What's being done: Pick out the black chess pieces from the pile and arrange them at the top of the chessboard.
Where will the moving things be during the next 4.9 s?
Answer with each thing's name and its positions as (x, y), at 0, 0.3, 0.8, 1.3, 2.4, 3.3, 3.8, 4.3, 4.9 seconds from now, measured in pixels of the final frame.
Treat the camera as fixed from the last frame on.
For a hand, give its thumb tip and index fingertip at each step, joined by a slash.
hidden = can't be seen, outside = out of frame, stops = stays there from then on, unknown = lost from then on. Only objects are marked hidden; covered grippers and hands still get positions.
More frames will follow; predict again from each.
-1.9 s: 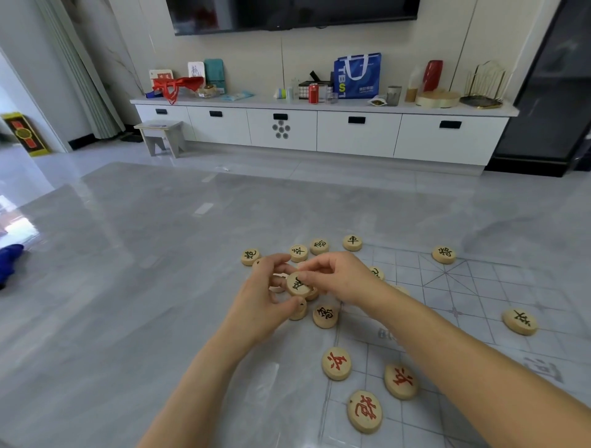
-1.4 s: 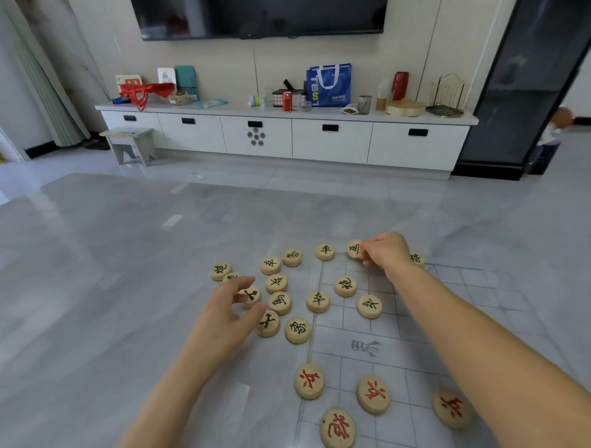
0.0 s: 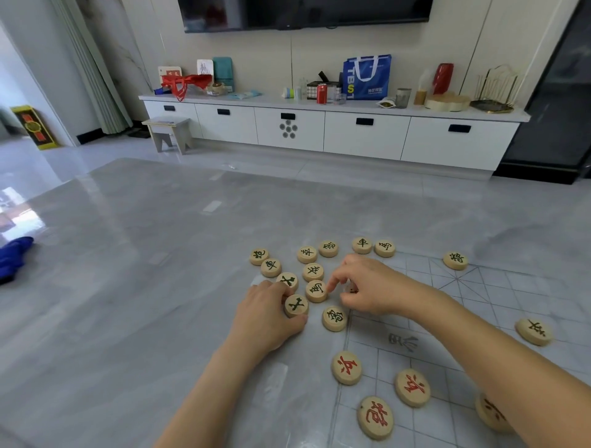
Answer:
black elephant chess piece: (335, 318) (336, 316) (413, 253) (406, 251) stops
black advisor chess piece: (295, 306) (301, 305) (309, 304) (314, 300) (429, 254) stops
black chariot chess piece: (271, 267) (271, 267) (271, 267) (271, 267) (271, 267) (271, 267) (270, 266) (312, 254) (500, 256)
left hand: (306, 308)/(293, 289) (313, 310)/(299, 293) (318, 314)/(306, 297) (326, 312)/(314, 290) (296, 295)/(279, 271) (297, 287)/(287, 264) (283, 289)/(247, 261) (291, 290)/(262, 260) (310, 295)/(280, 267)
right hand: (337, 293)/(322, 288) (334, 322)/(325, 298) (409, 255)/(414, 253) (385, 248)/(392, 238) (440, 239)/(442, 250) (424, 240)/(431, 254) (263, 271)/(280, 264) (305, 256)/(314, 242) (488, 257)/(495, 247)

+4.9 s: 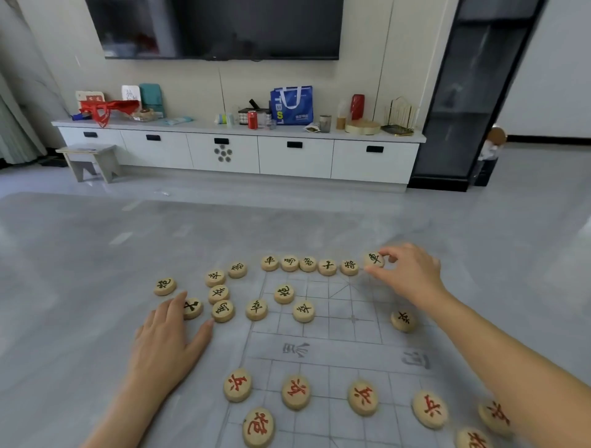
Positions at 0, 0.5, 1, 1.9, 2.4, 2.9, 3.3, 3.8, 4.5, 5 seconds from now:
black chariot chess piece: (374, 260) (415, 275) (402, 272) (426, 274) stops
black cannon chess piece: (165, 285) (165, 285) (165, 285) (165, 285) (165, 285) (239, 290) (304, 293) (417, 301) (423, 303) (423, 303)
left hand: (210, 319)/(183, 294) (206, 315)/(181, 296) (204, 317)/(177, 298) (200, 319)/(172, 301) unknown
right hand: (366, 261)/(373, 252) (407, 279)/(414, 272) (397, 276)/(401, 262) (421, 280)/(428, 268) unknown

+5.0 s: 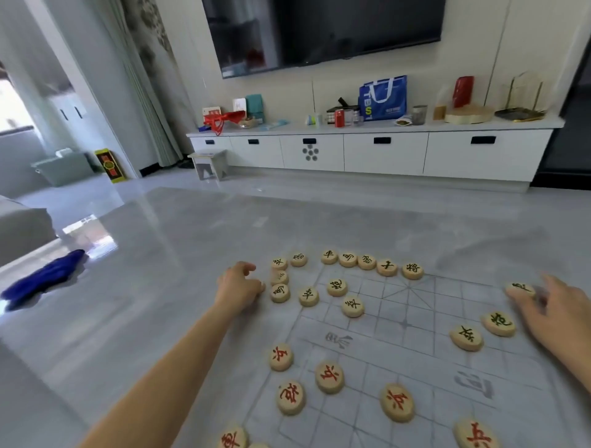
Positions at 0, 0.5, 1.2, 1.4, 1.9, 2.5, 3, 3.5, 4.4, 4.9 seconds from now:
black horse chess piece: (280, 292) (280, 292) (280, 292) (280, 292) (295, 279) (477, 282) (491, 283) stops
left hand: (259, 283)/(254, 269) (267, 281)/(255, 275) (264, 261)/(273, 260) (264, 280)/(277, 285) (304, 285)/(292, 269) (484, 285)/(472, 267) (487, 290)/(470, 261) (326, 278)/(310, 261) (297, 272)/(271, 264) (309, 264)/(290, 248)
right hand: (514, 285)/(542, 299) (518, 290)/(560, 280) (516, 287)/(552, 279) (514, 288)/(529, 271) (518, 285)/(549, 281) (524, 287)/(545, 276) (521, 295)/(540, 276) (521, 300)/(540, 283) (518, 295)/(545, 287) (516, 297)/(543, 287)

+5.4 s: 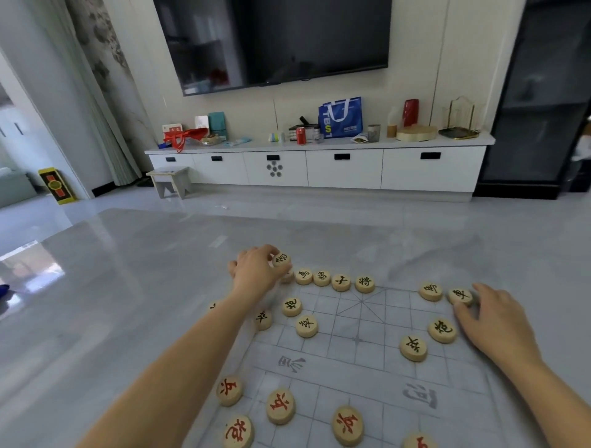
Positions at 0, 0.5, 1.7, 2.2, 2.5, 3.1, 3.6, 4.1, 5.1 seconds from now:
black elephant chess piece: (280, 260) (399, 286) (410, 289) stops
black advisor chess piece: (214, 306) (214, 306) (213, 308) (231, 315) (231, 314) (374, 283) (385, 286) stops
left hand: (290, 258)/(277, 250) (402, 283)/(394, 278) (232, 302)/(208, 289) (235, 309)/(213, 297) (241, 319)/(229, 307) (382, 285)/(367, 271) (401, 293)/(374, 277) (320, 302)/(299, 279) (230, 297)/(227, 295)

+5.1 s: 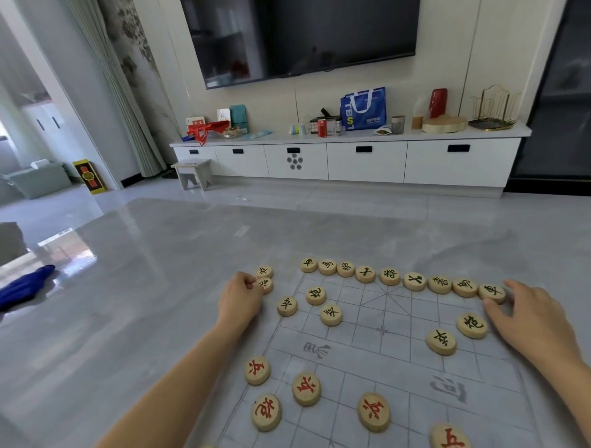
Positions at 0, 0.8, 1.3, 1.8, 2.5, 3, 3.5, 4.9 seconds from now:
black soldier chess piece: (264, 285) (279, 283) (371, 316) (381, 327) stops
black soldier chess piece: (287, 306) (287, 306) (287, 306) (287, 306) (321, 297) (500, 359) (513, 357) (513, 357)
black soldier chess piece: (264, 272) (264, 272) (264, 272) (264, 272) (264, 272) (264, 272) (264, 272) (279, 301)
left hand: (258, 284)/(255, 282) (289, 285)/(279, 279) (390, 322)/(370, 301) (384, 331)/(369, 296) (335, 301)/(320, 289) (536, 381)/(496, 340) (510, 371)/(476, 319) (284, 306)/(279, 294)
right hand: (487, 302)/(509, 285) (489, 302)/(512, 286) (487, 298)/(507, 282) (486, 297)/(505, 279) (491, 298)/(507, 283) (502, 290)/(508, 285) stops

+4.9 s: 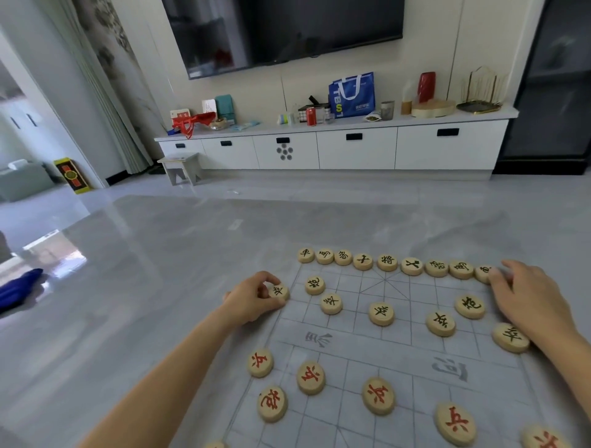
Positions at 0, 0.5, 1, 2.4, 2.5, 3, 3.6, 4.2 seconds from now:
left hand: (283, 297)/(278, 285) (290, 305)/(275, 278) (289, 262)/(285, 256) (311, 257)/(306, 246) (311, 257)/(305, 245) (310, 260)/(306, 247) (299, 246)/(298, 238) (308, 258)/(305, 243)
right hand: (494, 270)/(505, 265) (495, 269)/(506, 264) (453, 245)/(460, 236) (315, 260)/(326, 249) (317, 260)/(325, 247) (320, 259)/(326, 248) (336, 262)/(342, 247) (339, 262)/(346, 248)

